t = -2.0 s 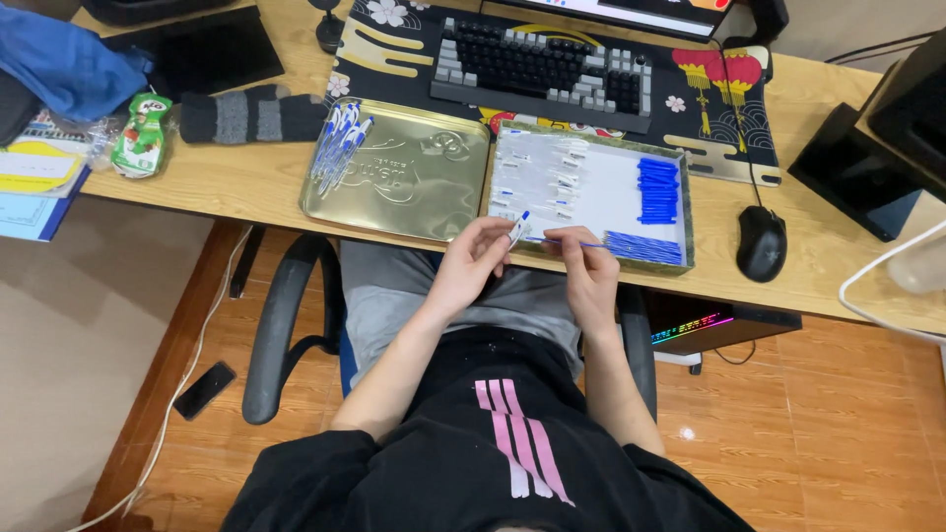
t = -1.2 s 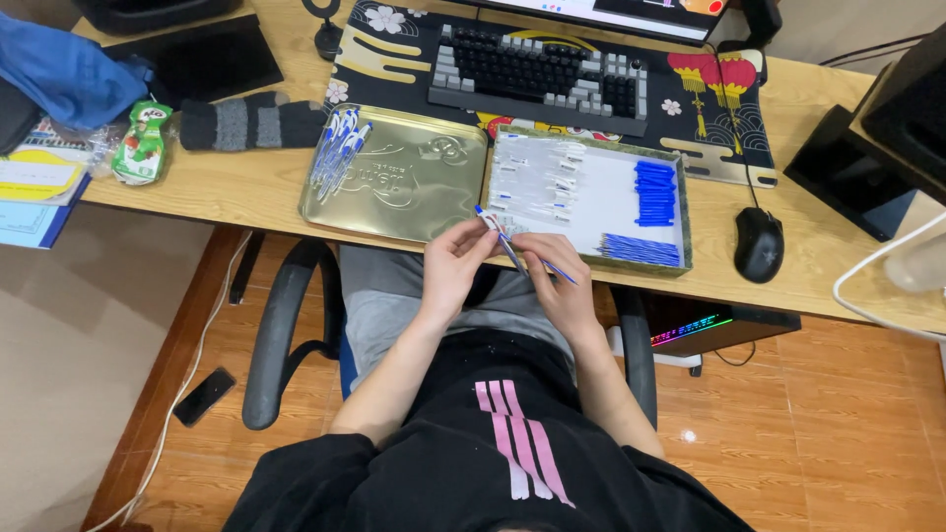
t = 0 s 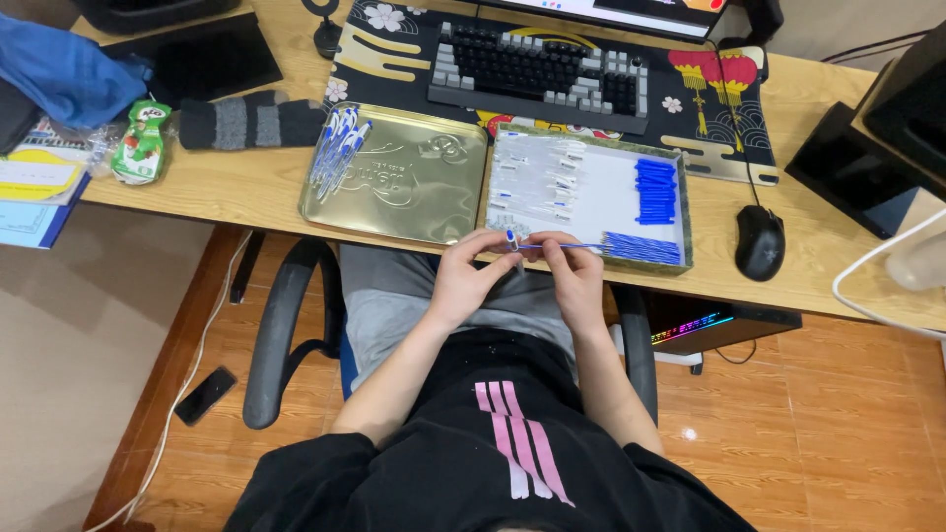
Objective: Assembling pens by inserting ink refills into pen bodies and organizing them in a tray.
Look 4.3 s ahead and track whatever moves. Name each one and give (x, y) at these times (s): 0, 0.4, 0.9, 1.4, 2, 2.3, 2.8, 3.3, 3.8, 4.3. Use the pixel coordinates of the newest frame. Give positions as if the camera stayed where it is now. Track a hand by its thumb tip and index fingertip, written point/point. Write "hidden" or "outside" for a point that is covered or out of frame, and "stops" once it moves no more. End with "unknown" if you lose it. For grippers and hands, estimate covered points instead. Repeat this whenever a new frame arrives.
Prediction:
thin blue ink refill: (565, 245) (579, 237) (581, 246) (595, 251) hidden hidden hidden hidden hidden (598, 228)
clear pen barrel with white clip: (516, 251) (516, 250) (515, 258) (518, 261) (524, 256) (522, 255) (524, 255) (521, 252) (507, 237) (563, 217)
blue pen plunger: (510, 233) (529, 237) (543, 243) (548, 246) (641, 184) (654, 179) (658, 191) hidden hidden hidden
left hand: (522, 256)/(517, 237) (524, 261)/(514, 244) (525, 262)/(520, 249) (529, 268)/(527, 252) (530, 269)/(531, 250) (528, 268)/(529, 248) (530, 268)/(531, 248) (524, 261)/(523, 225) (472, 225)/(472, 212) (508, 247)/(513, 234)
right hand: (547, 240)/(531, 239) (559, 243)/(539, 229) (536, 248)/(540, 240) (553, 244)/(553, 235) (630, 185)/(630, 179) (654, 185)/(655, 178) (655, 196)/(655, 193) (580, 230)/(576, 228) (541, 261)/(539, 242) (546, 233)/(542, 221)

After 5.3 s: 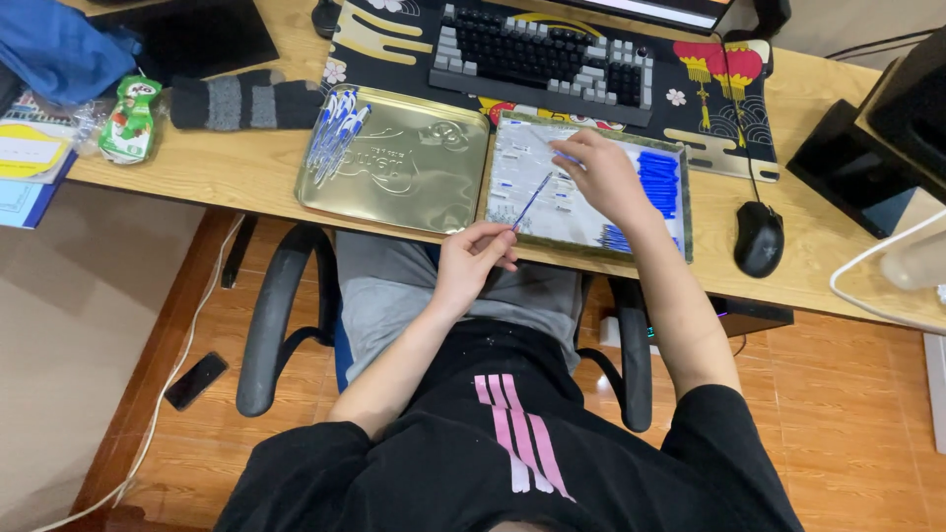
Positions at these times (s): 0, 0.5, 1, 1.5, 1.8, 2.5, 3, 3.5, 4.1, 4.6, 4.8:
thin blue ink refill: hidden hidden (610, 171) (538, 207) (535, 209) (540, 207) (587, 222) (686, 178) (667, 195) (651, 210) (640, 214)
thin blue ink refill: (531, 201) (525, 196) (525, 201) (517, 185) (511, 184) (514, 183) (534, 213) (590, 225) (645, 236) hidden hidden
left hand: (509, 236)/(514, 227) (505, 230)/(508, 224) (504, 230)/(507, 223) (498, 226)/(501, 219) (494, 223)/(498, 217) (496, 224)/(499, 217) (519, 236)/(523, 226) (494, 220)/(504, 218) (430, 169)/(429, 163) (370, 160)/(361, 154) (356, 154)/(347, 149)
right hand: (558, 157)/(551, 146) (532, 156)/(530, 151) (547, 175)/(545, 165) (530, 227)/(529, 221) (521, 230)/(524, 225) (534, 230)/(534, 222) (531, 218)/(526, 210) (664, 191)/(662, 183) (637, 250)/(636, 239) (627, 229)/(621, 216) (613, 229)/(607, 220)

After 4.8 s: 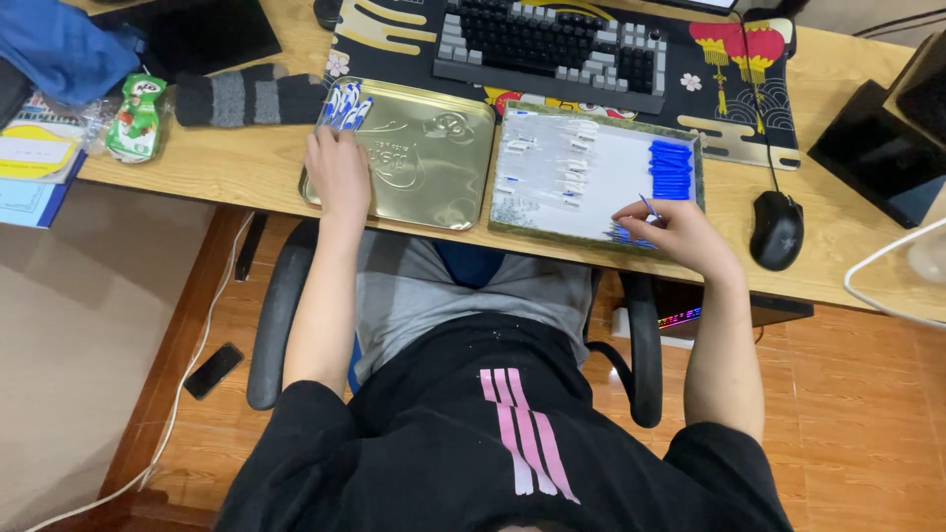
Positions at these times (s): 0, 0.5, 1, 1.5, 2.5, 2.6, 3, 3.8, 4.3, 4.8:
thin blue ink refill: (649, 210) (638, 226) (616, 232) (592, 240) (571, 221) (572, 226) (566, 242) stops
clear pen barrel with white clip: hidden (337, 121) (402, 142) (536, 241) (514, 230) (514, 231) (515, 237) (515, 238) (516, 239) (520, 245)
blue pen plunger: hidden hidden (425, 113) (561, 227) (526, 213) (519, 211) (497, 201) (505, 221) (509, 219) (534, 237)
left hand: (358, 149)/(350, 144) (336, 141)/(339, 143) (388, 167)/(387, 147) (527, 253)/(541, 240) (519, 236)/(519, 217) (520, 238)/(519, 218) (520, 230)/(513, 214) (522, 238)/(513, 219) (526, 239)/(518, 221) (531, 249)/(526, 233)
right hand: (621, 226)/(615, 215) (603, 234)/(593, 229) (582, 240)/(568, 241) (541, 237)/(537, 228) (560, 225)/(540, 215) (562, 220)/(538, 213) (544, 233)/(532, 230) (545, 231)/(532, 234) (545, 235)/(535, 229) (534, 241)/(534, 232)

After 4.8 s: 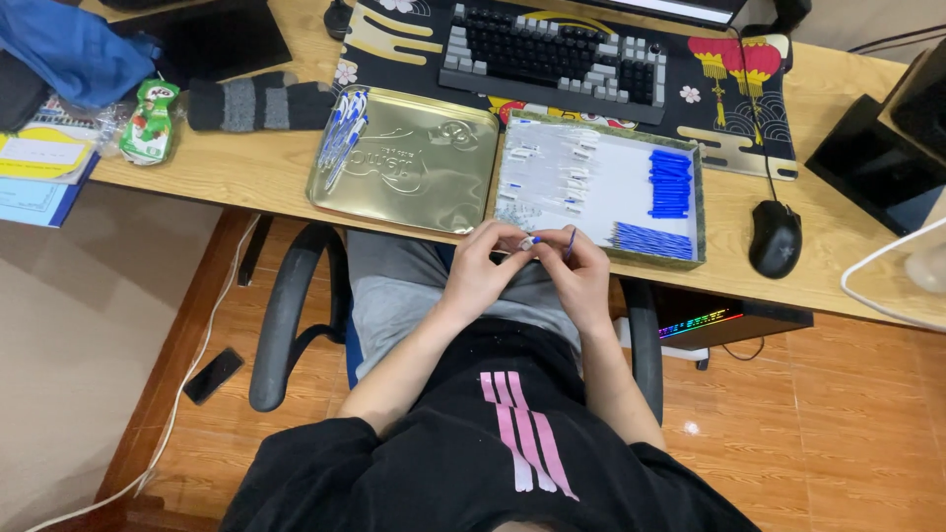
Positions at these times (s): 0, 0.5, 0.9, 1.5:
thin blue ink refill: (571, 242) (589, 244) (594, 235) (647, 209)
blue pen plunger: (535, 239) (550, 241) (551, 240) (605, 210)
right hand: (535, 243)/(535, 233) (548, 235)/(547, 232) (554, 231)/(553, 227) (616, 204)/(603, 203)

